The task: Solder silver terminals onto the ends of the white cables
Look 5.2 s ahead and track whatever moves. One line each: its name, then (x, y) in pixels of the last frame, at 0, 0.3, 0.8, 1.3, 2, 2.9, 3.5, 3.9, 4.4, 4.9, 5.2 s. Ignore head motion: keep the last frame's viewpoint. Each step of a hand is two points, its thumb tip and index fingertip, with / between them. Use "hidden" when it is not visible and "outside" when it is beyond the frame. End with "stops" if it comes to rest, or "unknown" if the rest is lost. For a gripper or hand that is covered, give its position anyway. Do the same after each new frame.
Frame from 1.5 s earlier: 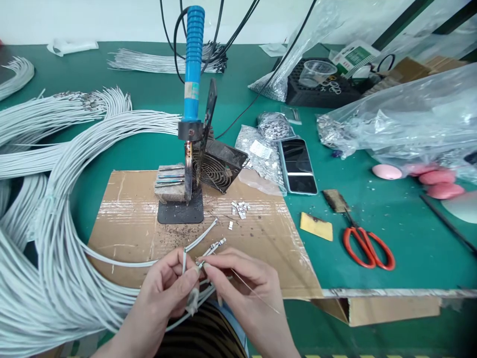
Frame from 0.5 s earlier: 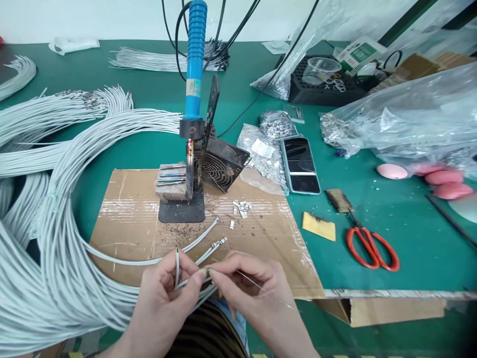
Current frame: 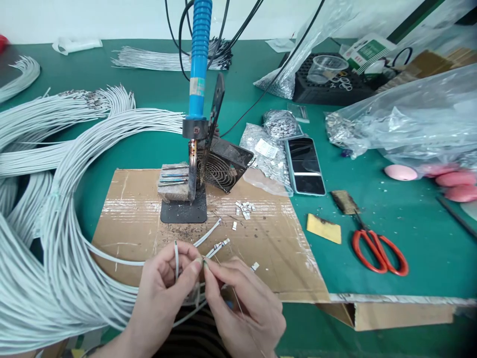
thin silver solder wire: (237, 298) (246, 277) (292, 246) (274, 247) (245, 255) (245, 259) (241, 253) (230, 241) (230, 236) stops
white cable: (192, 268) (185, 273) (166, 257) (171, 257) (176, 257) (178, 253) (174, 233) (172, 219) (172, 213) stops
white cable: (177, 259) (172, 259) (151, 246) (157, 247) (161, 248) (164, 245) (161, 226) (160, 212) (159, 205) stops
small silver terminal: (235, 226) (235, 226) (235, 226) (236, 222) (201, 239) (202, 239) (199, 218) (195, 202) (194, 197) stops
left hand: (204, 254)/(198, 264) (204, 263)/(197, 271) (193, 247)/(181, 252) (194, 244)/(185, 251) (201, 250)/(193, 254) (202, 250)/(195, 254) (190, 227)/(188, 233) (190, 212)/(187, 216) (190, 206)/(187, 209) stops
right hand: (207, 268)/(199, 269) (213, 252)/(214, 276) (252, 220)/(253, 233) (237, 223)/(241, 230) (204, 240)/(202, 243) (203, 244)/(199, 244) (229, 227)/(228, 246) (212, 219)/(210, 230) (209, 214)/(211, 224) stops

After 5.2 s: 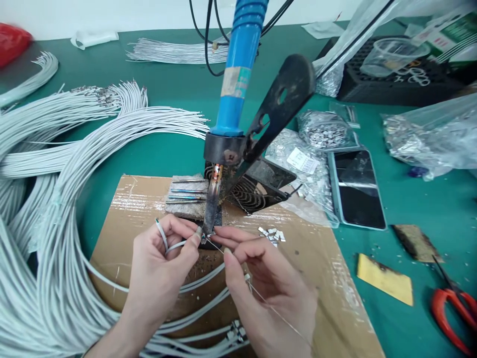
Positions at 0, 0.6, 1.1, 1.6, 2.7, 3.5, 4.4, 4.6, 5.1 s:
right hand: (227, 250)/(229, 268) (226, 250)/(227, 267) (225, 251)/(226, 266) (224, 251)/(225, 265) (224, 250)/(224, 264) (221, 249)/(222, 264) (220, 249)/(219, 262) stops

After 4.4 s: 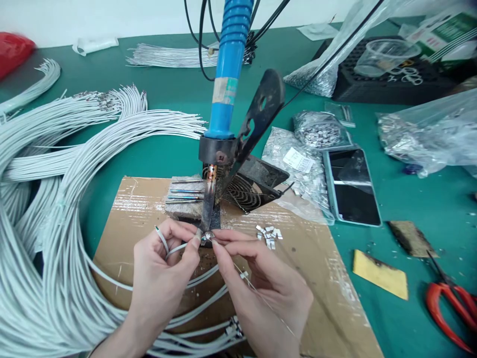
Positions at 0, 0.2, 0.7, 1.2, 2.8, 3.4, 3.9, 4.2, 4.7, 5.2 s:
thin silver solder wire: (252, 285) (251, 286) (251, 287) (253, 290) (267, 286) (268, 296) (269, 305) (270, 311) (283, 319) (297, 327)
yellow sponge: (380, 274) (380, 274) (380, 274) (380, 274) (201, 245) (271, 252) (386, 275) stops
white cable: (162, 239) (161, 239) (162, 239) (161, 241) (156, 249) (157, 247) (196, 278) (206, 286) (217, 306) (222, 321)
left hand: (197, 238)/(193, 245) (196, 238)/(194, 245) (197, 238)/(194, 245) (195, 238)/(193, 246) (189, 245)/(190, 236) (179, 240)/(186, 234) (208, 267)/(207, 287) (218, 284)/(211, 302) (230, 305)/(215, 329) (230, 323)/(217, 343)
right hand: (218, 245)/(217, 258) (217, 248)/(216, 258) (217, 245)/(215, 256) (217, 247)/(217, 258) (214, 242)/(218, 241) (281, 257)/(296, 249) unknown

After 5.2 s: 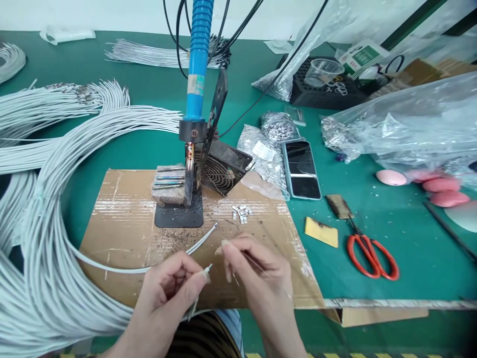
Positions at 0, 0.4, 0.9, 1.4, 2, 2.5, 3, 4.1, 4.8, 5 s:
thin silver solder wire: (257, 265) (253, 284) (257, 279) (266, 292) (242, 283) (259, 259) (270, 244) (239, 268) (241, 268) (239, 271)
white cable: (204, 272) (200, 272) (190, 284) (187, 285) (180, 274) (176, 261) (165, 252) (167, 254) (173, 257) (174, 258)
small silver terminal: hidden hidden hidden hidden hidden hidden (240, 223) (200, 249) (198, 256) (197, 255)
left hand: (209, 268)/(201, 293) (208, 267)/(199, 290) (215, 275)/(201, 294) (206, 273)/(203, 297) (199, 254)/(196, 267) (202, 251)/(190, 256) (188, 237)/(181, 244) (191, 242)/(186, 249) (195, 247)/(192, 253) (198, 246)/(192, 255)
right hand: (219, 246)/(215, 263) (205, 266)/(200, 266) (208, 275)/(209, 282) (213, 276)/(209, 290) (211, 262)/(204, 270) (234, 235)/(231, 251) (245, 221)/(245, 226) (203, 247)/(197, 243) (198, 250)/(194, 247) (198, 249)/(194, 248)

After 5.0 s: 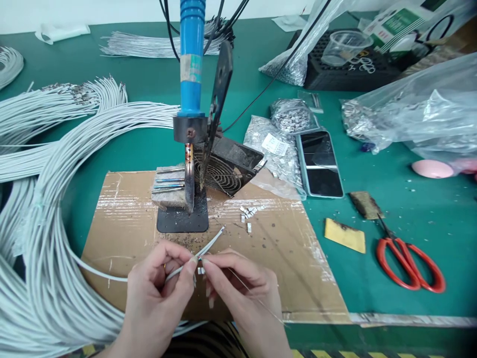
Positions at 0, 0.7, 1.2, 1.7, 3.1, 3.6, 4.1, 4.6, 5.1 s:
thin silver solder wire: (250, 290) (262, 298) (259, 288) (250, 274) (236, 256) stops
white cable: (175, 272) (172, 275) (174, 272) (171, 262) (164, 231) stops
small silver terminal: (200, 270) (214, 262) (203, 260) (204, 250) (192, 217) stops
left hand: (201, 258)/(196, 269) (202, 261)/(191, 269) (203, 263)/(193, 268) (199, 253)/(191, 261) (186, 219)/(184, 225) stops
right hand: (202, 262)/(197, 261) (219, 261)/(209, 254) (206, 256)/(199, 253) (231, 247)/(208, 230) (213, 229)/(216, 245) stops

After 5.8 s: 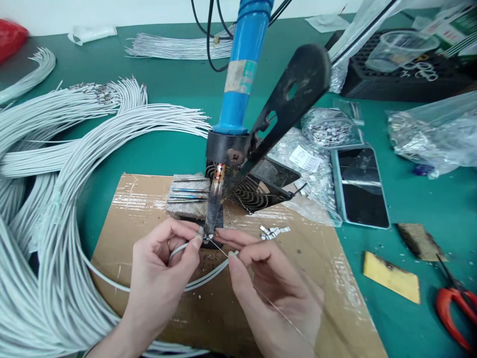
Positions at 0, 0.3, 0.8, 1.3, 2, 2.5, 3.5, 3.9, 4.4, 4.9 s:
thin silver solder wire: (261, 293) (260, 293) (260, 293) (259, 291) (261, 292) (260, 294) (276, 309) outside (321, 317) (307, 340)
white cable: (177, 250) (177, 250) (177, 250) (177, 251) (178, 252) (176, 252) (202, 259) (229, 323) stops
white cable: (209, 275) (209, 275) (209, 275) (209, 275) (209, 275) (209, 275) (209, 275) (208, 284) (234, 344) (212, 299)
small silver terminal: (210, 238) (210, 237) (210, 237) (210, 238) (211, 239) (210, 239) (220, 251) (265, 308) (265, 308) hidden
small silver terminal: hidden hidden hidden hidden hidden hidden hidden hidden (265, 249) (248, 297)
left hand: (203, 238)/(200, 245) (200, 237)/(198, 244) (201, 237)/(200, 245) (201, 239)/(201, 248) (201, 240)/(201, 246) (200, 241)/(199, 248) (203, 250)/(207, 262) (178, 297)/(184, 297) (251, 349)/outside (224, 293)/(210, 302)
right hand: (231, 250)/(235, 274) (231, 253)/(234, 274) (230, 251)/(234, 273) (228, 251)/(232, 271) (226, 250)/(229, 269) (226, 250)/(228, 269) (239, 262)/(243, 284) (331, 290)/(321, 296) (272, 255)/(268, 258) (249, 287)/(243, 289)

